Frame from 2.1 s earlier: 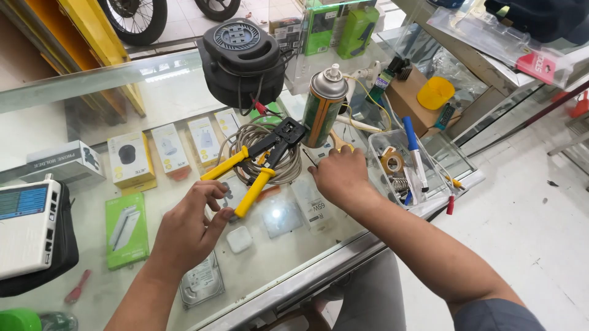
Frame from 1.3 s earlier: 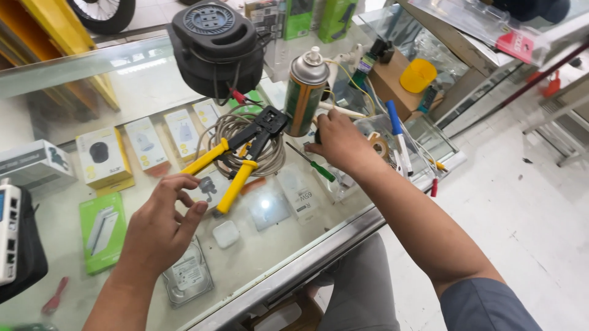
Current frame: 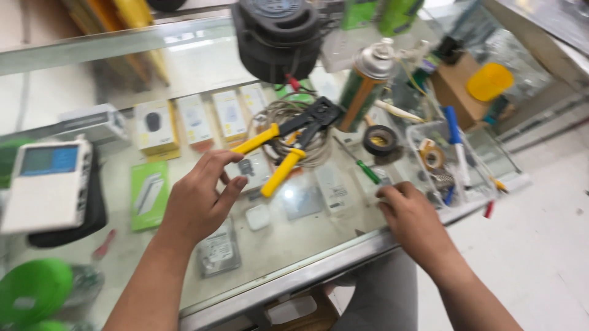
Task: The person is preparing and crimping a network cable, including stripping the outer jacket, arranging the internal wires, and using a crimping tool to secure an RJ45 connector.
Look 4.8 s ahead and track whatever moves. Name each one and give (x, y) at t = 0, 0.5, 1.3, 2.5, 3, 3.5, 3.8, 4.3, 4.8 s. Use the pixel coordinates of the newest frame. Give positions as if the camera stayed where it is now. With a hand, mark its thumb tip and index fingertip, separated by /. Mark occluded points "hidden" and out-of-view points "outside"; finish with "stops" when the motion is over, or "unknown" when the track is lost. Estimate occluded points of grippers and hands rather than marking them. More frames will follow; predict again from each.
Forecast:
yellow-handled crimping tool: (293, 138) (293, 138) (293, 138) (293, 138) (293, 138) (298, 134) (295, 132) (207, 127) (161, 129)
small white connector block: (384, 195) (295, 214) hidden (228, 197) stops
clear RJ45 plugs: (382, 175) (382, 175) (382, 175) (336, 173) hidden hidden hidden (201, 196) (201, 196)
left hand: (243, 177)/(240, 157) (176, 142)/(179, 140) (196, 151)/(192, 148) (192, 158)/(189, 153) (194, 161)/(192, 152) (302, 183)/(258, 134) (301, 176)/(267, 120) (217, 174)/(184, 125) (190, 153)/(129, 140)
right hand: (380, 204)/(379, 194) (294, 223)/(288, 212) (224, 213)/(212, 195) (334, 182)/(332, 171) (218, 183)/(214, 172) (322, 154)/(324, 160) (328, 153)/(326, 158) (325, 154)/(328, 154) (322, 156)/(325, 146)

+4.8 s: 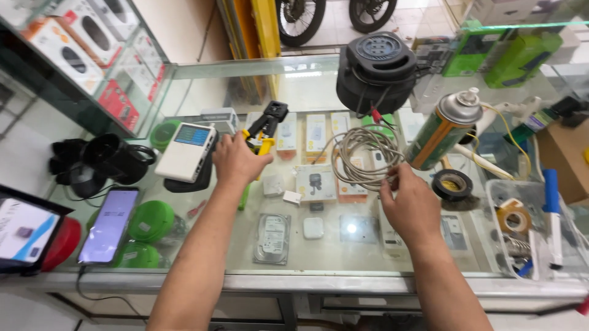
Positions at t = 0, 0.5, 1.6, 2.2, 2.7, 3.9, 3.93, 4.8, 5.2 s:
coiled grey network cable: (365, 158) (369, 159) (342, 152) (344, 158) (343, 158) (348, 140) (348, 140) (354, 148) (348, 152)
left hand: (276, 155)/(240, 136) (274, 155)/(241, 136) (304, 150)/(310, 131) (304, 150)/(316, 137) (306, 143)/(291, 117) (328, 170)/(335, 164) (328, 170)/(335, 164) (314, 160)/(326, 145) (329, 175)/(322, 143)
right hand: (384, 185)/(391, 178) (369, 194)/(373, 179) (385, 140)/(359, 137) (402, 142)/(366, 154) (369, 158)/(352, 146) (369, 172)/(355, 163) (369, 172)/(356, 163) (386, 157)/(370, 138) (363, 150)/(365, 147)

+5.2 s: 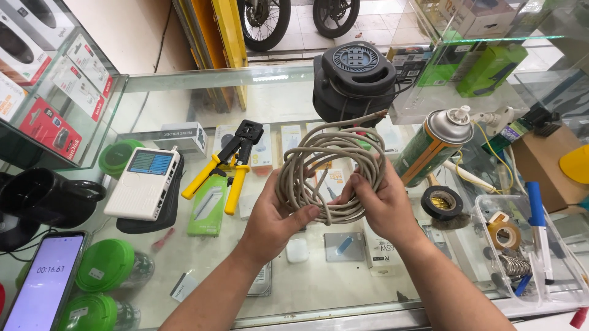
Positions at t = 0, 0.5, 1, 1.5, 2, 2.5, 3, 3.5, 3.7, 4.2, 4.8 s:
coiled grey network cable: (331, 175) (322, 184) (334, 171) (333, 167) (334, 171) (336, 180) (350, 197) (345, 179) (320, 163) (351, 184) (344, 184)
left hand: (317, 210)/(305, 172) (315, 193)/(311, 179) (313, 196)/(312, 196) (305, 188)/(301, 187) (276, 194)/(286, 165) (316, 217)/(325, 215) (327, 251)/(336, 244) (315, 212)/(320, 222) (297, 194)/(310, 192) (320, 214)/(325, 207) (296, 192)/(305, 181)
right hand: (352, 178)/(353, 173) (341, 191)/(345, 184) (359, 176)/(358, 166) (355, 176)/(356, 162) (360, 179)/(361, 171) (357, 179)/(355, 172) (362, 177)/(359, 178) (351, 171)/(344, 166) (343, 179)/(350, 197) (337, 203)/(327, 204) (340, 195)/(323, 190)

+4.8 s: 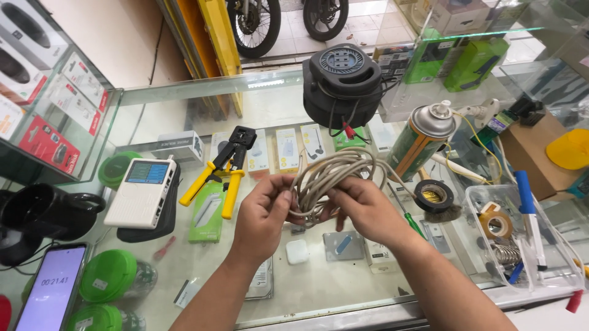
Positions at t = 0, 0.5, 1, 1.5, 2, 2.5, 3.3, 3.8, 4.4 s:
coiled grey network cable: (333, 182) (325, 210) (323, 204) (327, 201) (329, 221) (348, 208) (348, 225) (349, 247) (340, 245)
left hand: (286, 192)/(295, 182) (285, 195)/(295, 186) (301, 202)/(310, 199) (307, 204)/(286, 195) (326, 215)/(330, 205) (287, 193)/(282, 197) (300, 163)/(287, 163) (246, 156)/(225, 127) (241, 195)/(197, 176)
right hand: (330, 193)/(314, 190) (334, 203)/(329, 168) (341, 169)/(335, 181) (342, 168)/(339, 179) (344, 172)/(331, 189) (367, 159)/(357, 178) (341, 207)/(333, 161) (319, 168)/(311, 175) (315, 185)/(307, 178)

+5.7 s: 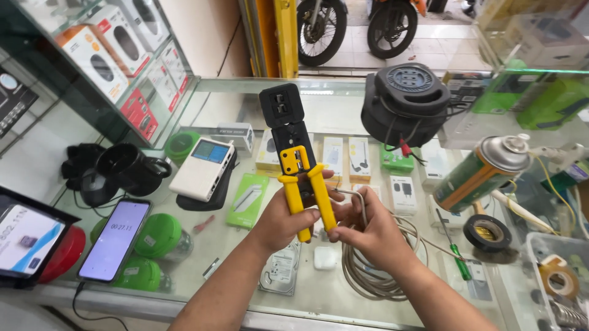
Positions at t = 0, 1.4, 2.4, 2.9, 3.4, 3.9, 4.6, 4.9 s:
yellow-handled crimping tool: (296, 164) (302, 180) (301, 179) (290, 186) (333, 199) (340, 208) (355, 204) (353, 208)
coiled grey network cable: (379, 256) (373, 262) (374, 254) (377, 254) (393, 250) (407, 242) (410, 242) (389, 258)
left hand: (321, 217)/(332, 177) (307, 231)/(335, 208) (308, 223)/(332, 186) (287, 238)/(323, 196) (315, 249)/(348, 197) (327, 261)/(363, 222) (332, 242)/(346, 183) (336, 231)/(329, 178)
right hand: (327, 233)/(353, 213) (316, 239)/(329, 213) (332, 217)/(330, 221) (328, 243)/(326, 205) (390, 189)/(373, 202) (382, 203)/(371, 209) (370, 203)/(370, 227) (382, 211)/(379, 236)

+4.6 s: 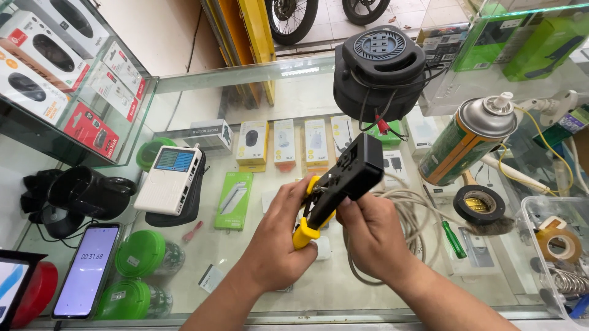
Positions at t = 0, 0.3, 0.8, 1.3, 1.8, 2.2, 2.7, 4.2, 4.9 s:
yellow-handled crimping tool: (328, 200) (326, 206) (316, 212) (317, 222) (315, 222) (313, 220) (309, 205) (317, 202) (323, 279)
coiled grey network cable: (391, 234) (373, 253) (362, 255) (360, 252) (358, 252) (361, 255) (353, 247) (418, 224) (383, 241)
left hand: (307, 246)/(315, 178) (312, 233)/(293, 177) (291, 218)/(281, 182) (273, 221)/(279, 199) (271, 220)/(277, 200) (279, 227)/(279, 202) (293, 229)/(286, 194) (306, 244)/(296, 227) (352, 204)/(372, 242)
right hand: (344, 197)/(348, 223) (360, 202)/(360, 229) (367, 199)/(343, 220) (357, 200)/(344, 218) (353, 208)/(346, 227) (352, 212)/(348, 234) (349, 197)/(336, 205) (339, 199)/(343, 203) (334, 286)/(334, 287)

